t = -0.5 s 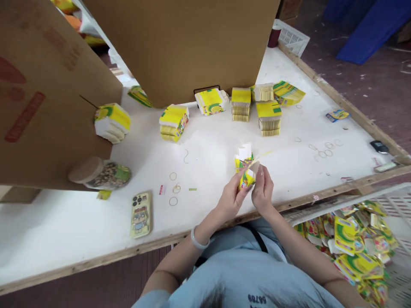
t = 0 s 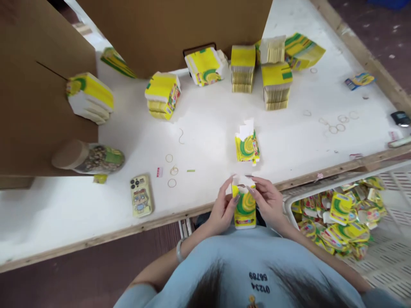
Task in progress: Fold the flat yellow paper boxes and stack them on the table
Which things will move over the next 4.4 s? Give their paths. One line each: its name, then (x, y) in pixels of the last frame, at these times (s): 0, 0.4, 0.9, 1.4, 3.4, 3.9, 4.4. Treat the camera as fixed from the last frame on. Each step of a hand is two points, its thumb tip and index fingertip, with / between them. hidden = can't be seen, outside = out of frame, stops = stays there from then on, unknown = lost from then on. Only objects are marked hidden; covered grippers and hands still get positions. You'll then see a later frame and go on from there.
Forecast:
yellow paper box: (244, 205) (251, 212) (254, 212) (301, 200) hidden hidden hidden
yellow paper box: (248, 145) (248, 145) (248, 145) (251, 144) (254, 170) (249, 174) (245, 179)
left hand: (236, 195)/(231, 175) (241, 199)/(242, 178) (242, 198)/(247, 191) (245, 152)/(246, 144) (268, 191)/(259, 157) unknown
right hand: (250, 188)/(248, 180) (259, 195)/(253, 188) (255, 210)/(248, 190) (306, 188)/(301, 181) unknown

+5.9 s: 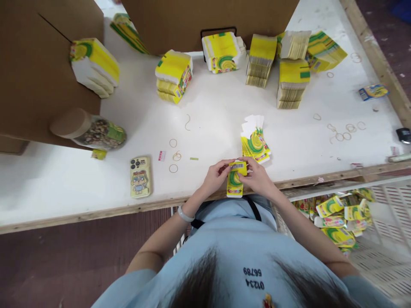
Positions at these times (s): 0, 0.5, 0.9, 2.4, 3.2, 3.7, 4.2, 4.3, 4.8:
yellow paper box: (236, 179) (228, 169) (220, 152) stops
yellow paper box: (257, 141) (257, 140) (255, 146) (245, 169) (237, 174) (236, 174) (236, 174) (235, 174) (226, 155)
left hand: (232, 166)/(235, 162) (221, 157)/(224, 151) (235, 161)/(235, 150) (242, 171)/(247, 158) (231, 174)/(235, 163) (230, 172)/(234, 162) (231, 168)/(235, 164) (231, 168)/(234, 164) (212, 158)/(204, 141)
right hand: (238, 174)/(236, 161) (255, 147)/(262, 143) (265, 148)/(268, 156) (249, 157)/(248, 160) (243, 172)/(246, 162) (244, 171)/(238, 164) (237, 174)/(233, 162) (239, 174)/(233, 160) (224, 157)/(227, 156)

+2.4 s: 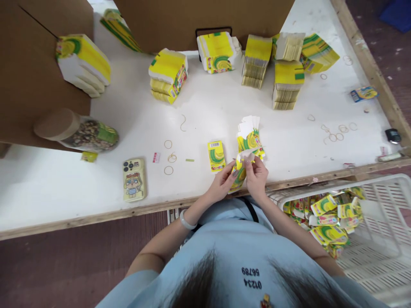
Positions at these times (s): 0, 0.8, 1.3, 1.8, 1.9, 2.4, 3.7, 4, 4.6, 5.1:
yellow paper box: (241, 171) (233, 176) (233, 176) (232, 176) (232, 176) (222, 157) hidden hidden hidden hidden
yellow paper box: (253, 140) (253, 140) (253, 140) (253, 140) (253, 140) (253, 140) (255, 130) (264, 133) (239, 183) (242, 201)
left hand: (238, 174)/(243, 160) (228, 176)/(232, 164) (226, 174)/(230, 163) (227, 170)/(231, 166) (227, 170)/(230, 166) (208, 161)/(199, 143) (245, 113)/(249, 105) (253, 155)/(257, 126) (230, 170)/(221, 149) (231, 183)/(233, 170)
right hand: (245, 159)/(244, 161) (239, 174)/(242, 164) (240, 173)/(234, 166) (234, 176)/(229, 164) (235, 176)/(230, 162) (221, 159)/(223, 158) (253, 126)/(254, 117) (273, 133)/(263, 120) (251, 168)/(252, 157) (250, 182)/(243, 172)

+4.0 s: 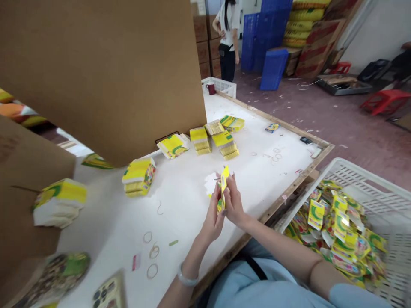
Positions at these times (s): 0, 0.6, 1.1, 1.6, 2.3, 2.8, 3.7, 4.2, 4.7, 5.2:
yellow paper box: (223, 188) (226, 243) (234, 263) (238, 270) (254, 250) hidden hidden hidden hidden hidden
yellow paper box: hidden (221, 196) (221, 196) (221, 196) (221, 196) (219, 187) (222, 214) (237, 269) (238, 269) (242, 268)
left hand: (225, 209)/(217, 185) (211, 234)/(203, 216) (218, 248)/(218, 231) (223, 252)/(231, 248) (218, 221)/(223, 212) (210, 173)/(211, 177) (219, 213)/(225, 207) (229, 263)/(233, 253) (231, 254)/(228, 237) (217, 233)/(222, 218)
right hand: (224, 188)/(216, 181) (226, 222)/(226, 211) (232, 237)/(225, 229) (235, 261)/(225, 246) (256, 232)/(246, 223) (261, 197)/(262, 178) (225, 201)/(228, 197) (238, 244)/(236, 249) (239, 269)/(229, 245) (244, 245)/(237, 241)

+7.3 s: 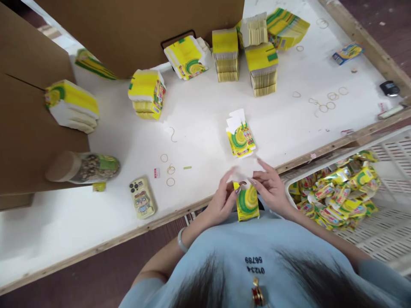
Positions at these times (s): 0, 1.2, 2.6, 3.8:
yellow paper box: (241, 136) (241, 136) (235, 130) (245, 158)
left hand: (238, 192)/(241, 175) (243, 187)/(246, 171) (237, 113)/(232, 114) (240, 159)/(246, 156)
right hand: (253, 180)/(247, 174) (251, 196)/(244, 177) (335, 166)/(353, 151) (254, 145)/(256, 137)

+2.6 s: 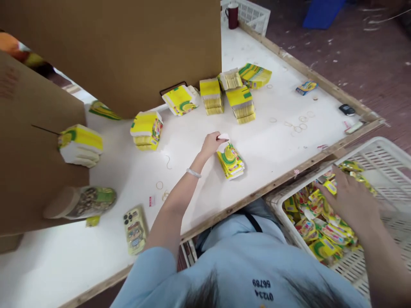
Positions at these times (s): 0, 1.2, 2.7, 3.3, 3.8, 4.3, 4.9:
yellow paper box: (227, 153) (234, 180) (258, 210) hidden hidden hidden hidden
yellow paper box: hidden hidden (231, 158) (232, 148) (233, 167) (226, 172) (235, 219)
left hand: (227, 139)/(223, 140) (228, 182)/(236, 178) (227, 179)/(230, 167) (224, 133)/(225, 136) (226, 166)/(221, 144) (231, 172)/(235, 162) (229, 205)/(221, 187)
right hand: (320, 181)/(333, 165) (239, 168)/(242, 160) (266, 195)/(259, 188) (270, 164)/(278, 145) (230, 156)/(227, 147) (232, 159)/(227, 150) (242, 203)/(241, 197)

